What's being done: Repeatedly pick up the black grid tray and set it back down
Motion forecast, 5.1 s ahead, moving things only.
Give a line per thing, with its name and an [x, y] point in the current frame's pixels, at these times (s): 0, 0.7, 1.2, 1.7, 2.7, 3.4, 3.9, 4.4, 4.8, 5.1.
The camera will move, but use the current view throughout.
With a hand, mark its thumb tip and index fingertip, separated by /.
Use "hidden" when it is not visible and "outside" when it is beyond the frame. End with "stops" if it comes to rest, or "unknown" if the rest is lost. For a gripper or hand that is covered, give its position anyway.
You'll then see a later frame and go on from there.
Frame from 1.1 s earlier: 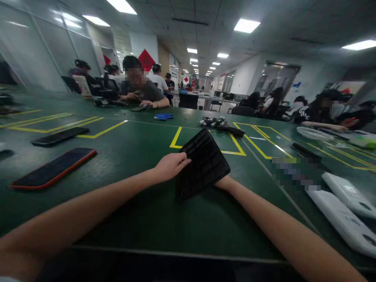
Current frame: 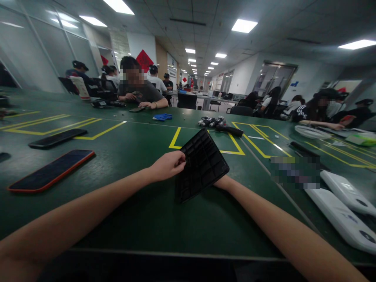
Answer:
black grid tray: [201, 165] [200, 164] [170, 131] [156, 133] [128, 135] [128, 135] [128, 135] [134, 134] [182, 139] [199, 154]
small black handheld device: hidden hidden [211, 144] [229, 149] [230, 149] [230, 150] [230, 149] [230, 150] [208, 154] hidden
left hand: [185, 164]/[184, 164] [189, 171]/[188, 159] [163, 139]/[155, 140] unknown
right hand: [200, 172]/[193, 158] [198, 173]/[191, 161] [209, 150]/[209, 140] [226, 150]/[229, 144] [227, 149]/[230, 142] [229, 151]/[230, 147] [229, 151]/[230, 147] [230, 151]/[230, 146] [208, 158]/[207, 149] [200, 168]/[197, 159]

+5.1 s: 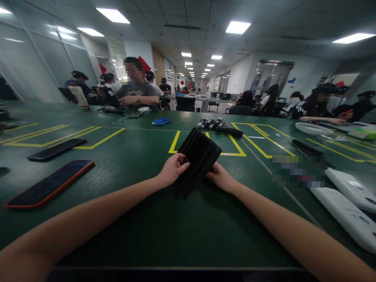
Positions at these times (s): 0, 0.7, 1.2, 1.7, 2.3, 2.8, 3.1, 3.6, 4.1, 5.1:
black grid tray: [198, 161] [204, 169] stops
left hand: [190, 164]/[186, 160] [192, 172]/[191, 163] [178, 176]/[180, 171] [185, 168]/[185, 168] [183, 171]/[191, 167] [191, 165]/[187, 167] [192, 164]/[185, 170] [188, 169]/[189, 167] stops

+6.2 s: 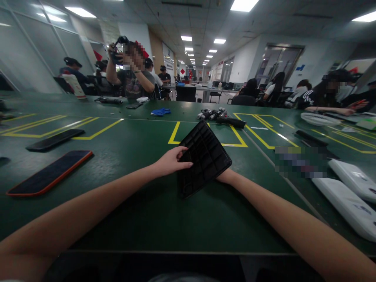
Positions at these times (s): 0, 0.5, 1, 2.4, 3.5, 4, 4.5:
black grid tray: [203, 158] [157, 125] [132, 134] [128, 134] [132, 133] [147, 138] [145, 138]
small black handheld device: hidden [226, 140] [238, 144] stops
left hand: [191, 165]/[188, 151] [153, 131]/[142, 133] [128, 123]/[126, 124] [170, 147]/[172, 146] [129, 133]/[128, 134] [137, 131]/[136, 132] [135, 130]/[135, 129]
right hand: [201, 164]/[193, 150] [226, 144]/[225, 137] [236, 142]/[240, 136] [239, 145]/[242, 142] stops

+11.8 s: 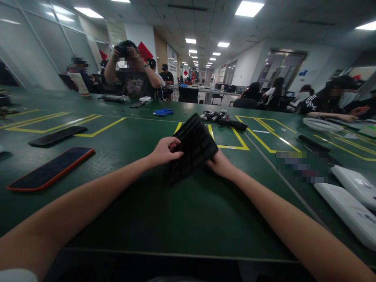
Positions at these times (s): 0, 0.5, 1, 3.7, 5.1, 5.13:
black grid tray: [193, 148] [130, 131] [124, 131] [147, 136] [199, 160] [198, 160]
left hand: [180, 152]/[178, 146] [136, 130]/[126, 133] [161, 149]/[170, 143] [145, 138]/[133, 138] [190, 164]/[186, 151] [190, 164]/[186, 151]
right hand: [204, 158]/[201, 149] [240, 146]/[244, 143] [203, 162]/[204, 150] [242, 148]/[240, 142] unknown

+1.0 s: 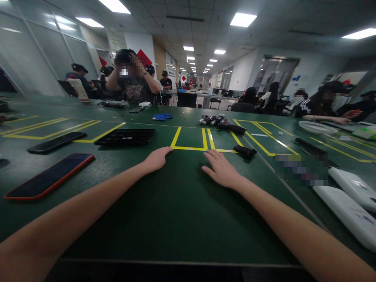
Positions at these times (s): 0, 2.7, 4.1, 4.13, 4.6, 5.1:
black grid tray: [126, 137] [148, 141] [200, 164] stops
left hand: [162, 154]/[171, 148] [146, 144]/[134, 143] [192, 169]/[187, 156] [192, 169]/[187, 156] [174, 157]/[173, 157] [184, 161]/[182, 165]
right hand: [204, 167]/[205, 154] [242, 152]/[240, 146] unknown

